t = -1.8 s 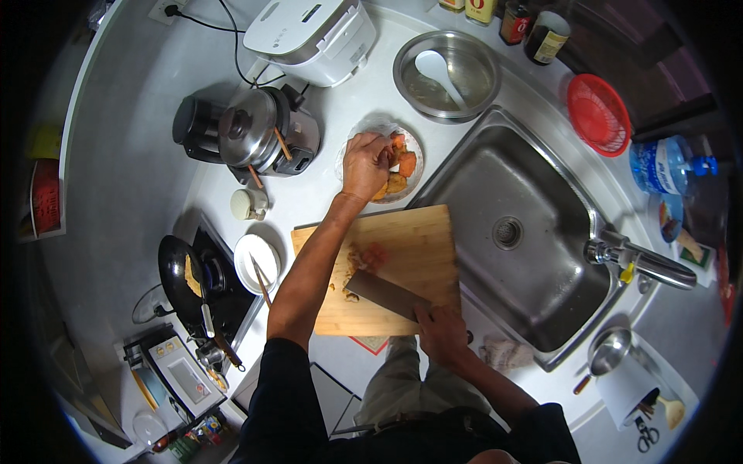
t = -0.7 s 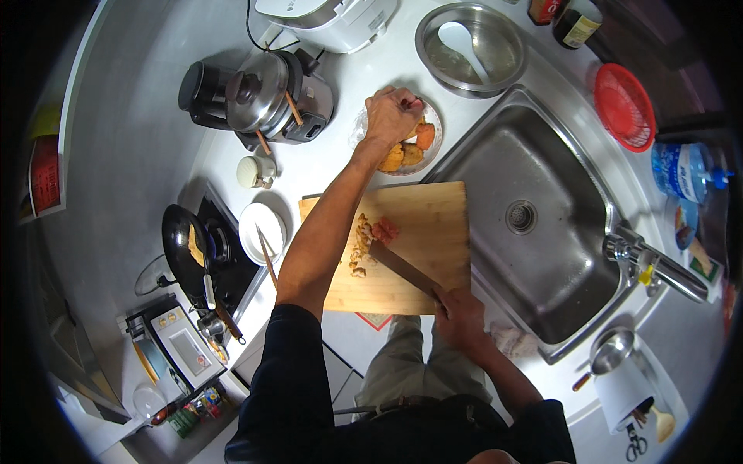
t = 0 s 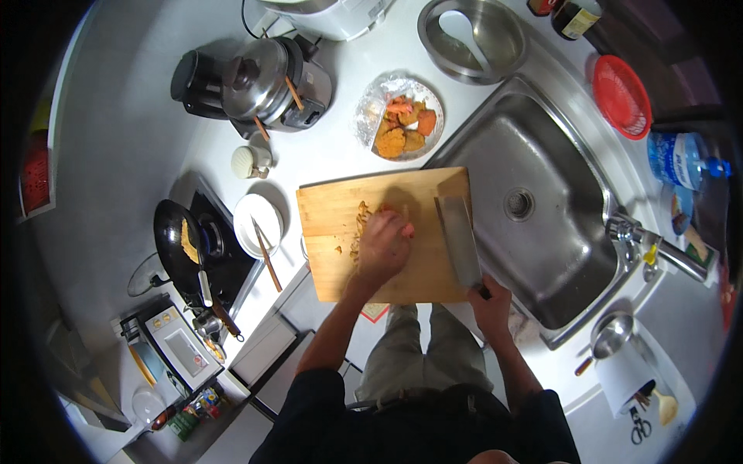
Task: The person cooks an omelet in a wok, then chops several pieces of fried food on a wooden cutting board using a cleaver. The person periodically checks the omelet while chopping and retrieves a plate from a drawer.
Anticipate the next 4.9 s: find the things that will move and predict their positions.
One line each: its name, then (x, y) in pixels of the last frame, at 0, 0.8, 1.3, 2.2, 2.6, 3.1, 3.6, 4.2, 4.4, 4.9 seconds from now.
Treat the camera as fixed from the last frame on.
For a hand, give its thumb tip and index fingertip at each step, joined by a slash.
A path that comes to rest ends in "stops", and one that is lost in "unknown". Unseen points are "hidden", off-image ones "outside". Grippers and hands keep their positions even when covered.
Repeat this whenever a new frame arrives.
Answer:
steel cleaver: (460, 242) (459, 247) (471, 249) (471, 239) (472, 237) (470, 239) (449, 255) (442, 250) (443, 249) (436, 261)
short red sausage chunk: (407, 230) (417, 238) (423, 242) (415, 96) stops
long red sausage piece: (399, 106) (399, 106) (399, 106) (402, 105) (404, 104) (420, 236) stops
left hand: (403, 230)/(406, 223) (428, 251)/(429, 234) (397, 249)/(398, 233) (413, 100)/(417, 87) (397, 109)/(398, 102) (411, 238)/(422, 233) (414, 259)/(420, 244) (417, 251)/(423, 240) stops
right hand: (471, 289)/(471, 279) (472, 293)/(474, 282) (480, 292)/(483, 280) (479, 285)/(483, 275) (479, 283)/(482, 273) (478, 287)/(480, 275) (464, 292)/(469, 276) (466, 286)/(470, 284) (464, 286)/(469, 285) (461, 300)/(467, 301)

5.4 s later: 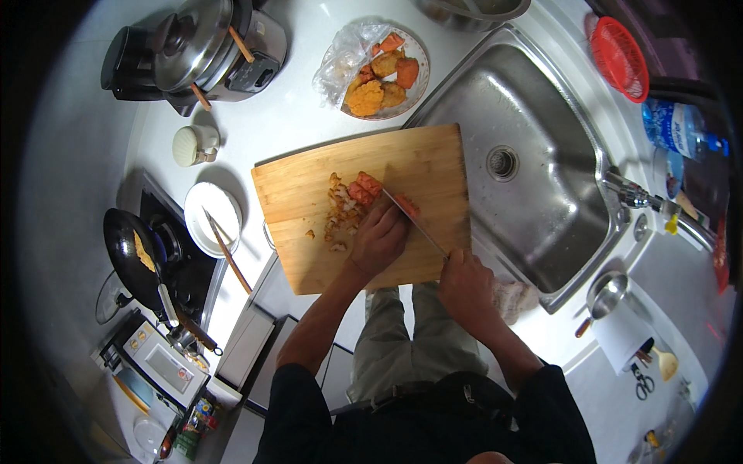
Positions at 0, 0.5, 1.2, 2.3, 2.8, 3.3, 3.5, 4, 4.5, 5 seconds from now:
steel cleaver: (416, 224) (440, 226) (430, 235) (456, 221) (459, 221) (456, 226) (450, 228) (441, 242) (431, 235) (453, 240)
long red sausage piece: (406, 206) (413, 205) (417, 207) (426, 205) (415, 206) (397, 199) (396, 199) (403, 203) stops
left hand: (401, 224)/(408, 213) (405, 219)/(410, 204) (401, 223)/(408, 207) (421, 214)/(420, 195) (402, 205)/(398, 190) (408, 234)/(424, 218) (405, 234)/(417, 215) (406, 228)/(412, 218) (410, 226)/(418, 219) (405, 230)/(404, 221)
right hand: (447, 270)/(455, 265) (460, 270)/(465, 268) (460, 274)/(463, 273) (469, 270)/(472, 271) (473, 269)/(477, 273) (472, 273)/(476, 276) (467, 275)/(471, 277) (463, 280)/(466, 278) (456, 279)/(462, 275) (471, 285)/(476, 288)

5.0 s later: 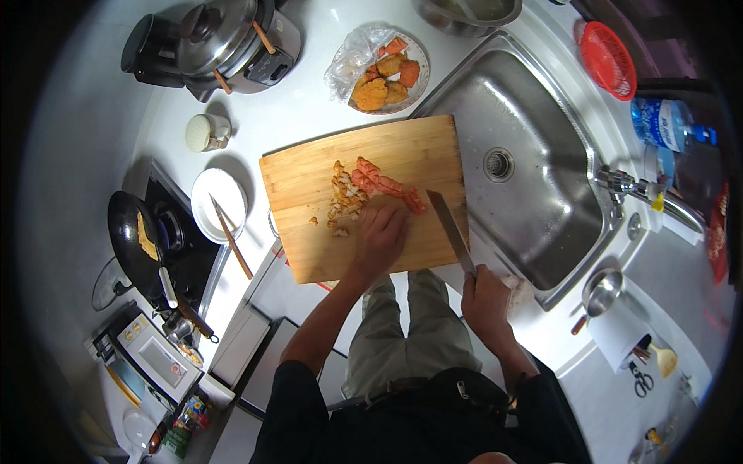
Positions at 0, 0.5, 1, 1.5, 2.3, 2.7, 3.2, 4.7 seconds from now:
steel cleaver: (450, 232) (446, 209) (439, 195) (447, 202) (449, 194) (448, 195) (435, 196) (353, 218)
long red sausage piece: (409, 197) (409, 177) (395, 178) stops
large golden fried patty: (370, 95) (370, 95) (370, 95) (370, 95) (372, 107) (362, 118) (320, 157) (327, 212)
left hand: (405, 221)/(404, 212) (419, 198)/(419, 186) (344, 233)/(319, 216) (352, 195)/(339, 169) (369, 116)/(365, 99) (358, 127)/(355, 111) (323, 164)/(312, 155) (328, 223)/(326, 211)
right hand: (468, 275)/(472, 279) (458, 254)/(463, 252) (456, 239)/(461, 237) (463, 246)/(470, 252) (466, 240)/(473, 245) (464, 241)/(471, 245) (454, 250)/(462, 252) (388, 254)/(394, 256)

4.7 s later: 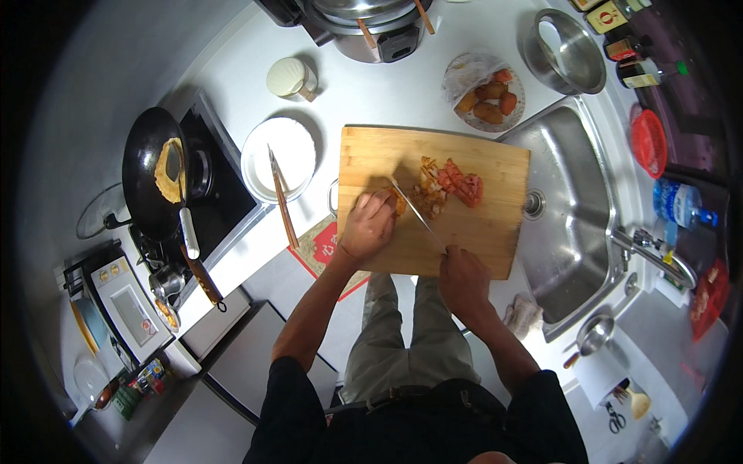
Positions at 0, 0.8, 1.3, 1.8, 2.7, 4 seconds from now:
steel cleaver: (419, 215) (402, 203) (409, 220) (408, 213) (404, 221) (400, 218)
right hand: (445, 256)/(450, 260) (428, 254)/(433, 248) (437, 267)/(441, 263) (433, 259)/(438, 257) (431, 266)/(435, 263) (424, 254)/(432, 259)

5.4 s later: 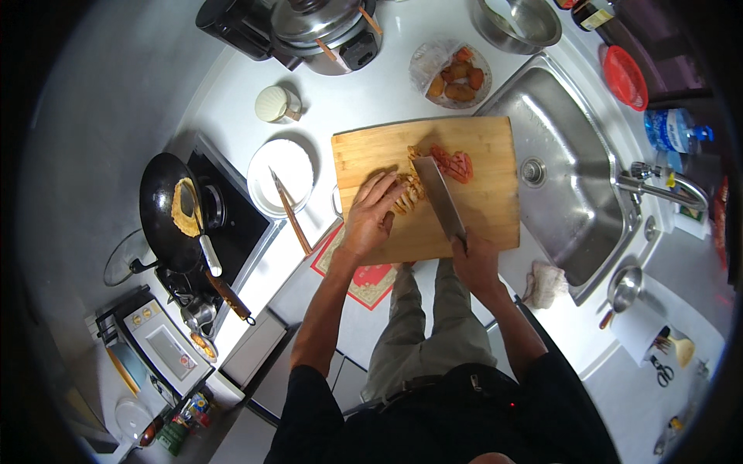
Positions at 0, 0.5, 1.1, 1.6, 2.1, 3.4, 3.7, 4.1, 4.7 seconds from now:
steel cleaver: (440, 200) (446, 205) (439, 213) (452, 207) (420, 207) (410, 194) (404, 207) (409, 209) (403, 206)
left hand: (387, 212)/(404, 187) (393, 212)/(406, 191) (383, 230)/(374, 206) (378, 200)/(376, 193) (397, 212)/(394, 195) (395, 213)/(396, 201) (397, 214)/(398, 201) (393, 214)/(393, 204) (387, 214)/(389, 206)
right hand: (456, 237)/(462, 241) (461, 244)/(466, 246) (456, 251)/(462, 255) (466, 248)/(470, 247) (443, 245)/(449, 248) (433, 233)/(440, 234) (434, 249)/(437, 245) (432, 244)/(441, 245) (429, 242)/(436, 242)

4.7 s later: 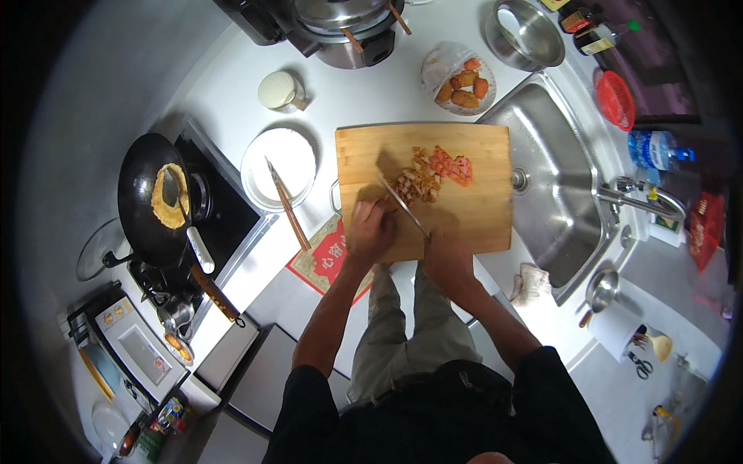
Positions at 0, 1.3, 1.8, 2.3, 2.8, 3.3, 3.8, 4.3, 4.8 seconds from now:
steel cleaver: (404, 206) (383, 223) (404, 187) (407, 190) (407, 187) (415, 223) (456, 232) (471, 224) (468, 223)
large golden fried patty: (405, 189) (399, 195) (424, 183) stops
small golden fried nugget: (445, 92) (445, 92) (445, 92) (445, 92) (445, 92) (445, 92) (445, 92) (441, 89) (460, 84)
left hand: (388, 214)/(391, 206) (362, 239)/(362, 233) (371, 237)/(373, 229) (370, 231)/(369, 220) (353, 237)/(352, 225) (425, 249)/(423, 230) (440, 141)/(451, 128) (434, 97)/(436, 77) (446, 87)/(461, 72)
right hand: (429, 243)/(434, 243) (408, 258)/(413, 257) (421, 226)/(428, 224) (424, 231)/(431, 229) (418, 230)/(424, 232) (445, 260)/(447, 237) (480, 270)/(486, 249) (494, 265)/(501, 245) (491, 261)/(497, 244)

